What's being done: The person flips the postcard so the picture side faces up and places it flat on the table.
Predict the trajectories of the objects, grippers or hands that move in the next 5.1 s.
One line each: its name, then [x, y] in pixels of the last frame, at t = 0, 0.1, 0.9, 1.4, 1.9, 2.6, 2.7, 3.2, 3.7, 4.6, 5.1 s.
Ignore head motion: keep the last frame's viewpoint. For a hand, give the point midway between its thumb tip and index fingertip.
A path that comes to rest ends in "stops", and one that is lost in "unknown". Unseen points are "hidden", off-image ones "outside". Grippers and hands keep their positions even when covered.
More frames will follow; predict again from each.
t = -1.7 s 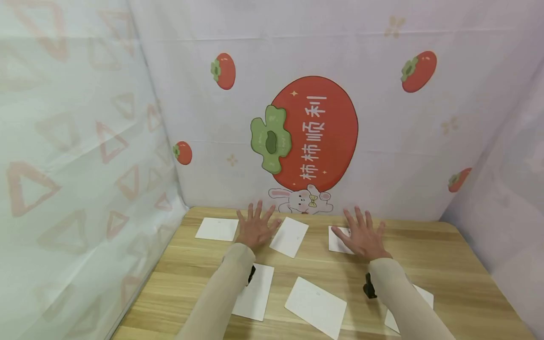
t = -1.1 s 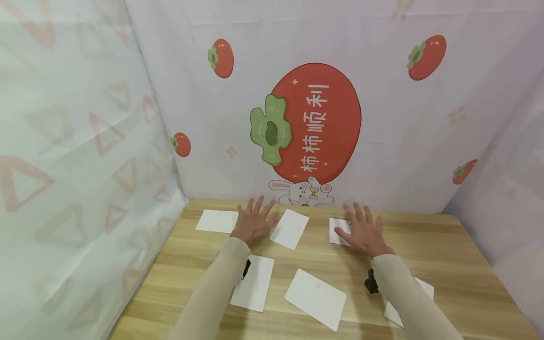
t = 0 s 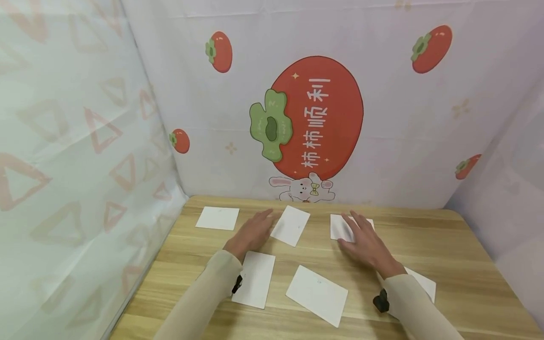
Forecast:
left hand: [276, 222] [276, 224] [275, 234] [273, 238] [278, 247] [286, 258] [287, 259] [289, 259] [288, 256] [288, 260] [288, 261]
right hand: [342, 228] [342, 231] [351, 239] [355, 244] [358, 259] [358, 273] [358, 274] [354, 286] [355, 280] stops

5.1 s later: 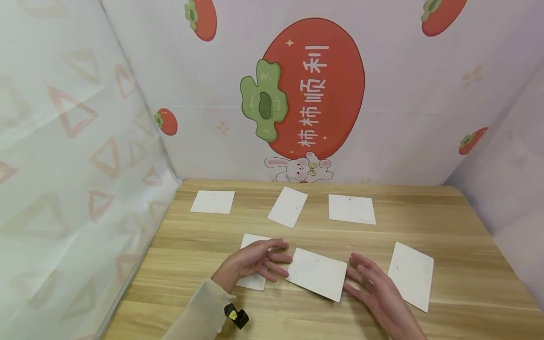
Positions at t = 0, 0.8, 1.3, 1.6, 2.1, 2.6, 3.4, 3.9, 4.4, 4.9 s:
postcard with a white back and a green front with three lines of text: [316, 274] [315, 273] [315, 275] [315, 275] [315, 276] [316, 271] [317, 259] stops
left hand: [286, 247] [284, 248] [289, 252] [289, 254] [292, 259] [290, 257] [288, 258] [288, 258] [288, 259] [288, 265]
right hand: [356, 262] [343, 264] [343, 264] [342, 264] [343, 265] [342, 265] [347, 257] [345, 260] [345, 257] [345, 254]

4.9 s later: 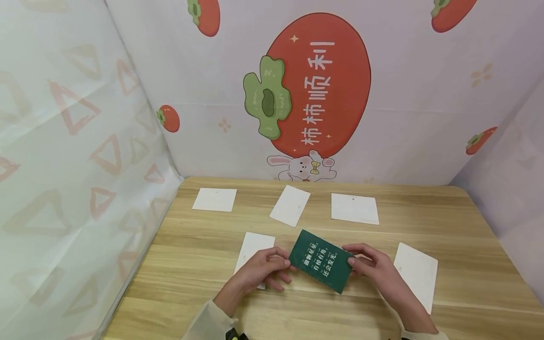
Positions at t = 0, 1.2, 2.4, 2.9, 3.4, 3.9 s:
left hand: [290, 264] [293, 288] [284, 283] [253, 274] [234, 271] [228, 260]
right hand: [348, 255] [341, 256] [346, 246] [327, 240] [304, 239] [290, 246]

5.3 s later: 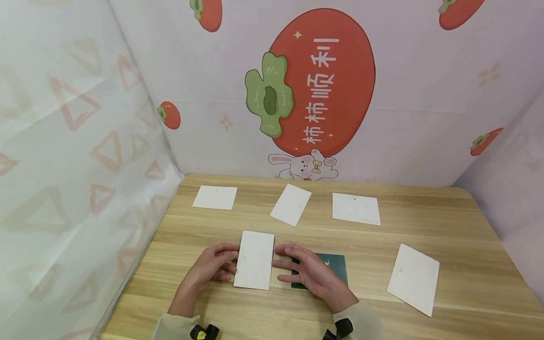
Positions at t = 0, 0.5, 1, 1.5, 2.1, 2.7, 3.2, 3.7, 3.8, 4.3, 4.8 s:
postcard with a white back and a blue front: [254, 260] [255, 262] [254, 264] [254, 269] [254, 266] [256, 248] [258, 248] [259, 252] [260, 252] [258, 259] [257, 267]
left hand: [237, 252] [241, 256] [240, 256] [243, 256] [243, 254] [241, 254] [232, 238] [230, 236] [231, 237] [234, 239] [237, 241]

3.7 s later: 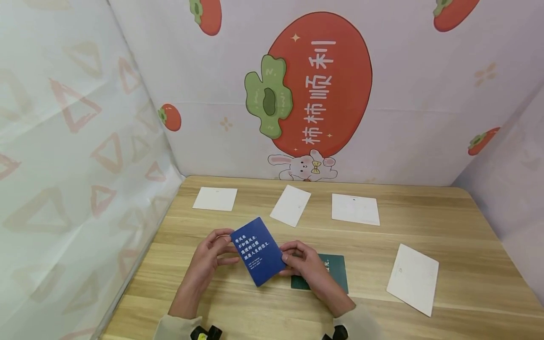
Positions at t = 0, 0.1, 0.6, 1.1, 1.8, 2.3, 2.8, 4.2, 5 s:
postcard with a white back and a blue front: [258, 251] [259, 252] [258, 259] [257, 267] stops
left hand: [230, 236] [231, 237] [234, 239] [237, 241] [238, 243] [237, 239] [248, 226] [272, 205] [276, 210]
right hand: [281, 254] [280, 255] [280, 255] [284, 250] [288, 248] [299, 238] [308, 224] [313, 201] [315, 202]

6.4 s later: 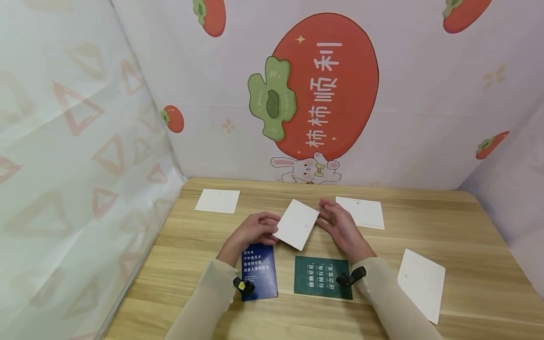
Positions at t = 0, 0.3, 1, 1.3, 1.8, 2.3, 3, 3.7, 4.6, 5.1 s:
right hand: [325, 204] [322, 208] [317, 215] [315, 215] [317, 213] [317, 212] [320, 210] [318, 215] stops

